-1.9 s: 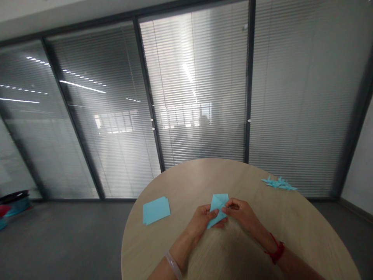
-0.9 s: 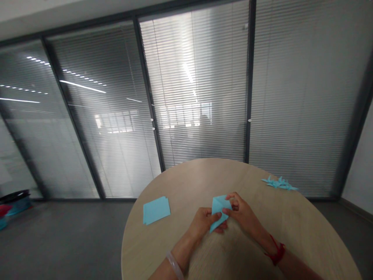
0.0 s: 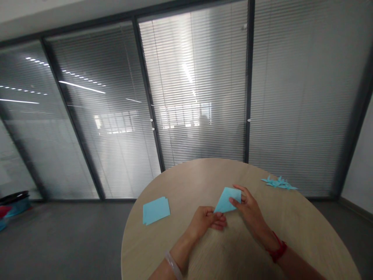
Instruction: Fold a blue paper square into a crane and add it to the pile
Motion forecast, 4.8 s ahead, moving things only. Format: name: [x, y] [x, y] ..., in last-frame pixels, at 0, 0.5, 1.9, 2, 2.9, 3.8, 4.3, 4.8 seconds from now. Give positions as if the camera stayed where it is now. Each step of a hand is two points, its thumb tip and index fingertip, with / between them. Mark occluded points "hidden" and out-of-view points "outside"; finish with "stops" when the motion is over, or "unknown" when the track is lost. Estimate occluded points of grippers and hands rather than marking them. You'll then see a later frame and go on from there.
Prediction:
blue paper square: [228, 199] [230, 196] [225, 203] [223, 206] [219, 201] [218, 199] [222, 195] [225, 194]
left hand: [224, 213]/[224, 219] [220, 209]/[222, 215] [229, 217]/[229, 224] [230, 218]/[229, 224] [225, 211]/[225, 217] stops
right hand: [230, 197]/[234, 187] [233, 194]/[237, 184] [227, 201]/[229, 188] [225, 204]/[227, 190] [223, 208]/[225, 195] [227, 201]/[227, 195] [227, 200]/[229, 191] [228, 199]/[232, 193]

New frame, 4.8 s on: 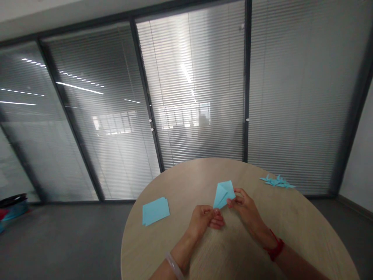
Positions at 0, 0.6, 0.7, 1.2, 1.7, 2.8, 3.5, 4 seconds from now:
blue paper square: [224, 194] [223, 195] [219, 199] [217, 204] [216, 208] [212, 206] [220, 208] [220, 210]
left hand: [221, 209]/[221, 217] [221, 211]/[218, 207] [222, 214]/[214, 196] [211, 206]/[203, 189] [215, 206]/[214, 204] [211, 204]/[212, 201] [213, 202]/[220, 206] [223, 214]/[218, 212]
right hand: [227, 199]/[230, 193] [226, 201]/[228, 194] [224, 204]/[225, 197] [222, 206]/[221, 195] [223, 203]/[219, 200] [219, 216]/[219, 214] [223, 206]/[224, 203] [222, 208]/[223, 201]

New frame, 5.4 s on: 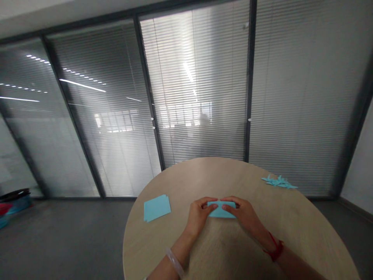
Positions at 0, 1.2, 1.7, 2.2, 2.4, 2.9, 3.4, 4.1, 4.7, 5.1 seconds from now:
blue paper square: [221, 210] [222, 219] [220, 208] [220, 209] [220, 210] [219, 212] [220, 208] [222, 202] [224, 197] [221, 202]
left hand: [219, 205]/[218, 201] [218, 207]/[216, 199] [217, 204]/[210, 199] [217, 201]/[217, 209] [215, 200]/[214, 208] [211, 194]/[210, 207] [221, 202]/[219, 214] [223, 206]/[226, 220] [224, 207]/[223, 223] [216, 199]/[220, 205]
right hand: [223, 205]/[220, 202] [221, 211]/[221, 214] [223, 204]/[223, 207] [222, 204]/[223, 208] [222, 206]/[223, 209] [221, 208]/[221, 211] [222, 204]/[223, 207] [225, 200]/[225, 203] [228, 196]/[228, 198] [224, 199]/[224, 201]

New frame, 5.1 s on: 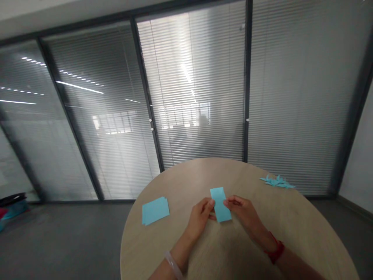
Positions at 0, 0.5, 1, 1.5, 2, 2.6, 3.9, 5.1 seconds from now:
blue paper square: [220, 205] [212, 205] [220, 210] [223, 212] [223, 216] [224, 219] [222, 209] [219, 210]
left hand: [215, 202]/[220, 208] [209, 199]/[213, 205] [221, 210]/[223, 215] [226, 217]/[226, 215] [221, 219]/[225, 219] [220, 220]/[225, 219] [216, 206]/[212, 203] [214, 204]/[217, 212]
right hand: [223, 201]/[224, 204] [216, 223]/[212, 210] [221, 208]/[220, 210] [223, 208]/[224, 206] [220, 210]/[220, 210] [221, 212]/[222, 214] [224, 203]/[226, 205] [222, 204]/[224, 206]

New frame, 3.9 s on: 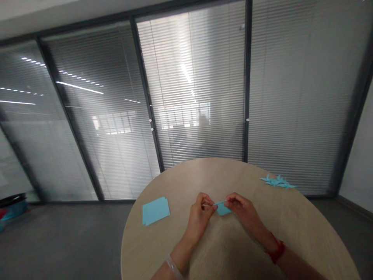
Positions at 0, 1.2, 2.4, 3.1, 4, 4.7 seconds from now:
blue paper square: [222, 208] [219, 210] [218, 212] [217, 207] [219, 210] [227, 220]
left hand: [217, 206]/[213, 203] [214, 204]/[218, 212] [213, 203]/[215, 214] [212, 201]/[218, 202] [215, 202]/[221, 198] [224, 213]/[224, 222]
right hand: [225, 202]/[227, 205] [223, 204]/[225, 206] [223, 205]/[222, 209] [221, 209]/[221, 214] [222, 208]/[222, 212] [226, 198]/[228, 202]

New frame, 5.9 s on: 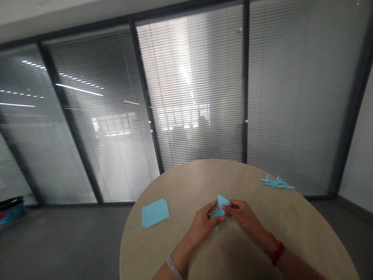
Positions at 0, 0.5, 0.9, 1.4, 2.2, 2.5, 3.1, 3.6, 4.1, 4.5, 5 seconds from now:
left hand: [225, 218]/[220, 201] [215, 205]/[218, 200] [209, 199]/[217, 204] [206, 200]/[214, 207] [215, 208]/[216, 209] [212, 202]/[214, 212] [212, 206]/[211, 201] [217, 211]/[217, 207] [216, 210]/[217, 209] [213, 206]/[213, 206] [204, 197]/[204, 200]
right hand: [221, 206]/[229, 215] [223, 204]/[229, 212] [222, 208]/[223, 205] [224, 208]/[216, 205] [221, 207]/[219, 210] [222, 206]/[218, 209] [229, 213]/[213, 207] [221, 209]/[218, 209] [221, 208]/[220, 211] [222, 207]/[222, 209] [226, 202]/[226, 204]

